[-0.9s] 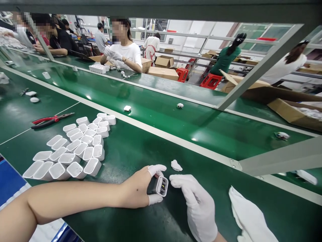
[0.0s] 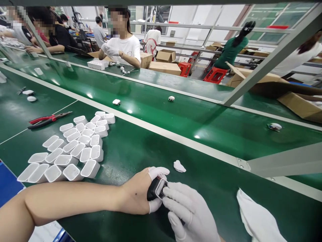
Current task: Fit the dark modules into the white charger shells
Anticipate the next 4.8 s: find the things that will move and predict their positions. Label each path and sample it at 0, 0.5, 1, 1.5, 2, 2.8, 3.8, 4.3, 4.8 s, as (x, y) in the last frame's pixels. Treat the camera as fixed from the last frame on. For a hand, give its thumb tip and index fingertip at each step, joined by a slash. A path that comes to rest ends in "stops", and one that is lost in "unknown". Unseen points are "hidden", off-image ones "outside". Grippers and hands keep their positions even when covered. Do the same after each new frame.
white charger shell: (160, 188) (160, 190) (160, 191) (159, 191) (160, 192) (159, 194) hidden hidden (217, 238)
dark module with white cover: (163, 190) (162, 192) (162, 193) hidden hidden hidden hidden hidden (219, 231)
left hand: (160, 201)/(170, 174) (159, 204)/(172, 177) (159, 201)/(173, 175) (160, 205)/(172, 177) (160, 202)/(170, 174) (163, 209)/(170, 174) unknown
right hand: (175, 208)/(164, 202) (163, 199)/(158, 197) (175, 201)/(164, 193) (162, 203)/(155, 201) (169, 198)/(159, 196) (163, 202)/(159, 208) (199, 130)/(201, 131) unknown

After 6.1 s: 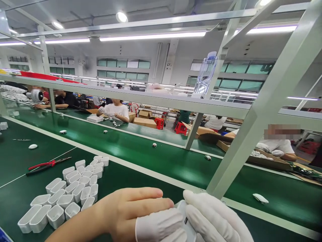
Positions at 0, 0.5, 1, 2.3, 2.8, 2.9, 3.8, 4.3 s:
white charger shell: (185, 220) (165, 170) (144, 154) stops
white charger shell: hidden hidden hidden (148, 212) (150, 224) (150, 225) (141, 220) (142, 220)
dark module with white cover: (166, 236) (166, 236) (166, 236) (159, 197) (160, 202) (159, 203) (148, 219) (151, 226)
left hand: (152, 233)/(167, 227) (154, 187)/(155, 171) (115, 190)/(116, 186) (146, 224)/(144, 220) (147, 238)/(151, 228) (147, 239)/(150, 227) (150, 234)/(148, 209) outside/(151, 211)

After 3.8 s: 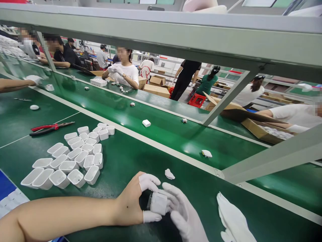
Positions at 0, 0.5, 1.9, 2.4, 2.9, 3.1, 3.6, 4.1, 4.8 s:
white charger shell: (150, 202) (152, 204) (153, 204) (152, 201) (155, 202) stops
dark module with white cover: (159, 203) (163, 212) hidden (163, 203) (172, 192) (167, 198) (166, 194) (160, 203) (159, 203)
left hand: (161, 218)/(159, 194) (161, 233)/(165, 199) (162, 232)/(164, 202) (161, 220)/(162, 192) (152, 208)/(162, 180) (155, 214)/(159, 194) (156, 222)/(154, 203) (155, 218)/(153, 204) (154, 217)/(150, 204)
right hand: (170, 206)/(160, 189) (163, 222)/(163, 198) unknown

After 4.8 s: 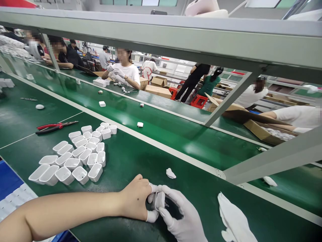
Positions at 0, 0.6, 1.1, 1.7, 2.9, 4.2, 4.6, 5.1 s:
white charger shell: (157, 202) (156, 202) (161, 205) (159, 204) (158, 219) (161, 219) (158, 227) (158, 230)
dark module with white cover: (161, 200) (159, 201) (164, 201) (160, 197) hidden (162, 219) hidden hidden
left hand: (156, 215)/(152, 202) (155, 216)/(152, 202) (157, 209)/(165, 195) (156, 211)/(158, 200) (152, 235)/(155, 218) (153, 237)/(157, 213) (155, 241)/(148, 214) outside/(147, 219)
right hand: (160, 205)/(162, 188) (160, 205)/(160, 188) (159, 199)/(156, 185) (162, 215)/(166, 197) (160, 222)/(160, 219) (162, 218)/(166, 215) (166, 222)/(158, 220) (154, 224)/(154, 226)

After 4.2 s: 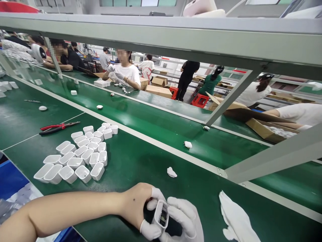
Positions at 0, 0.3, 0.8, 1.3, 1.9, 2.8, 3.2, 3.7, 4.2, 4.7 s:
white charger shell: (161, 214) (158, 223) (159, 226) (159, 222) (162, 209) (151, 150) (147, 128) stops
white charger shell: hidden hidden hidden hidden hidden hidden hidden hidden (151, 175) (157, 186)
dark module with white cover: (188, 145) (188, 145) (188, 145) (188, 145) (188, 145) (188, 145) (188, 145) (126, 122) (175, 165) (172, 186)
left hand: (154, 233)/(158, 210) (156, 237)/(150, 212) outside/(149, 217) (154, 240)/(163, 219) (156, 228)/(164, 206) (129, 152)/(126, 145) (116, 143)/(115, 140) (136, 169)/(140, 163) (148, 184)/(158, 171) (155, 200)/(162, 177)
right hand: (163, 215)/(167, 211) (166, 218)/(159, 216) (156, 221)/(156, 223) (162, 218)/(162, 231) (165, 211)/(166, 206) unknown

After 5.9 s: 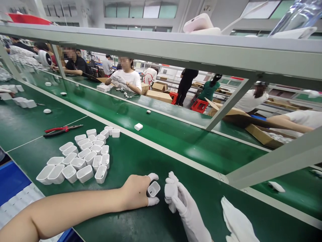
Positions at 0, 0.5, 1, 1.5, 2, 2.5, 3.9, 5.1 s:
white charger shell: (153, 189) (157, 194) (156, 195) (156, 195) (157, 200) (157, 200) (158, 197) (156, 196)
dark module with white cover: (171, 190) (166, 192) (160, 193) (159, 194) (161, 201) (160, 201) hidden hidden
left hand: (157, 201)/(157, 183) (159, 209)/(157, 193) (159, 210)/(152, 194) (159, 210)/(151, 193) (155, 205)/(158, 191) (156, 208)/(154, 194) (159, 213)/(155, 195) (157, 210)/(161, 194)
right hand: (170, 192)/(166, 180) (162, 197)/(164, 180) (159, 200)/(160, 181) (162, 200)/(159, 181) (162, 206)/(161, 192) (161, 203)/(158, 186) (166, 200)/(160, 206) (163, 212)/(154, 203)

